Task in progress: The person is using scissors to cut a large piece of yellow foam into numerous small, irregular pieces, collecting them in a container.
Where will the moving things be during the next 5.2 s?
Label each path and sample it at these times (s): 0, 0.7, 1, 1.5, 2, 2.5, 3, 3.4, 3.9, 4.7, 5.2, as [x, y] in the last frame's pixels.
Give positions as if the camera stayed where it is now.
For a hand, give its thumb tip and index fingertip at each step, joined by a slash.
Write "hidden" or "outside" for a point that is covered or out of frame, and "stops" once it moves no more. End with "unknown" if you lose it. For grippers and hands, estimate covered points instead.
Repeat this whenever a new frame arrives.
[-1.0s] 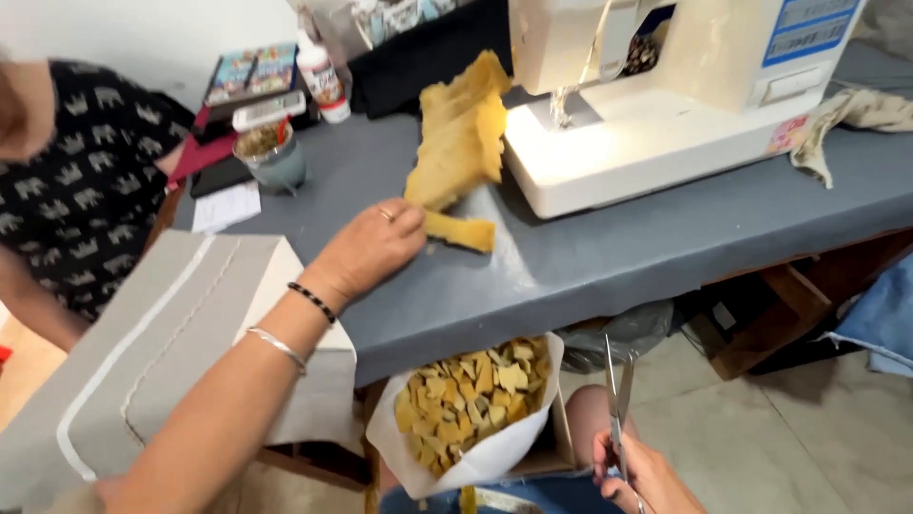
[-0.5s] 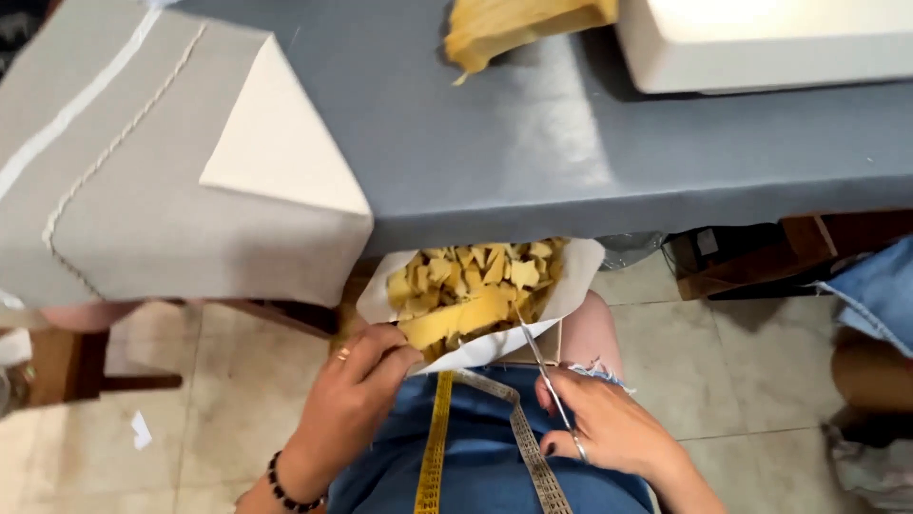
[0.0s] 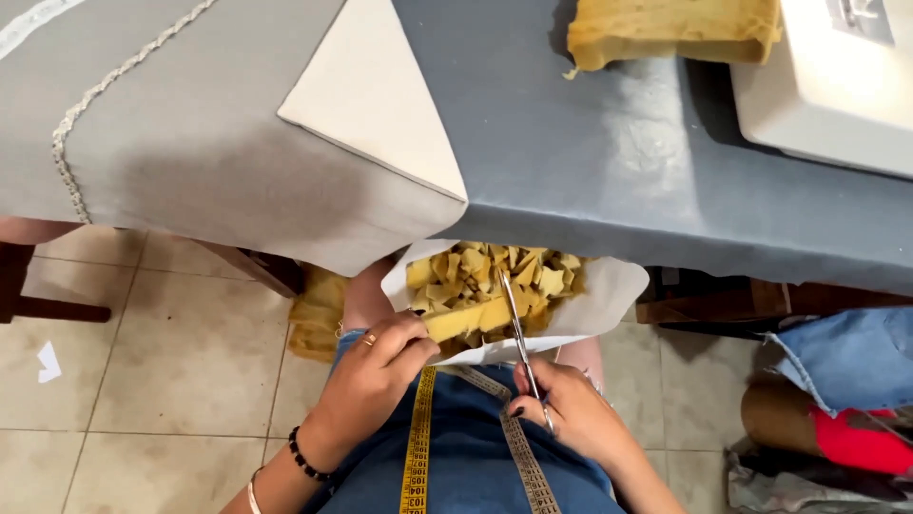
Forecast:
metal scissors: [521, 344] [518, 346] [522, 341] [525, 342] [527, 342] [529, 339] [527, 340] [520, 356] [515, 342] [524, 360] [566, 350]
narrow yellow foam strip: [466, 320] [475, 309] [472, 302] [492, 303] [498, 303] [499, 298] [495, 302] [505, 317] [494, 299] [500, 325] hidden
left hand: [426, 350]/[430, 344] [448, 336]/[453, 330] [430, 324]/[451, 320] [466, 330]/[480, 319] [477, 335]/[490, 318] [482, 327]/[496, 318] [487, 325]/[489, 321] [510, 344]/[487, 329] [488, 323]/[494, 289] [485, 334]/[533, 301] [519, 310]/[552, 309]
right hand: [507, 398]/[530, 396] [503, 403]/[520, 392] [505, 400]/[536, 405] [501, 400]/[537, 402] [506, 397]/[537, 401] [513, 392]/[539, 396] [512, 394]/[536, 397] [522, 426]/[514, 400] [502, 402]/[526, 399] [523, 420]/[554, 389] [546, 385]/[580, 382]

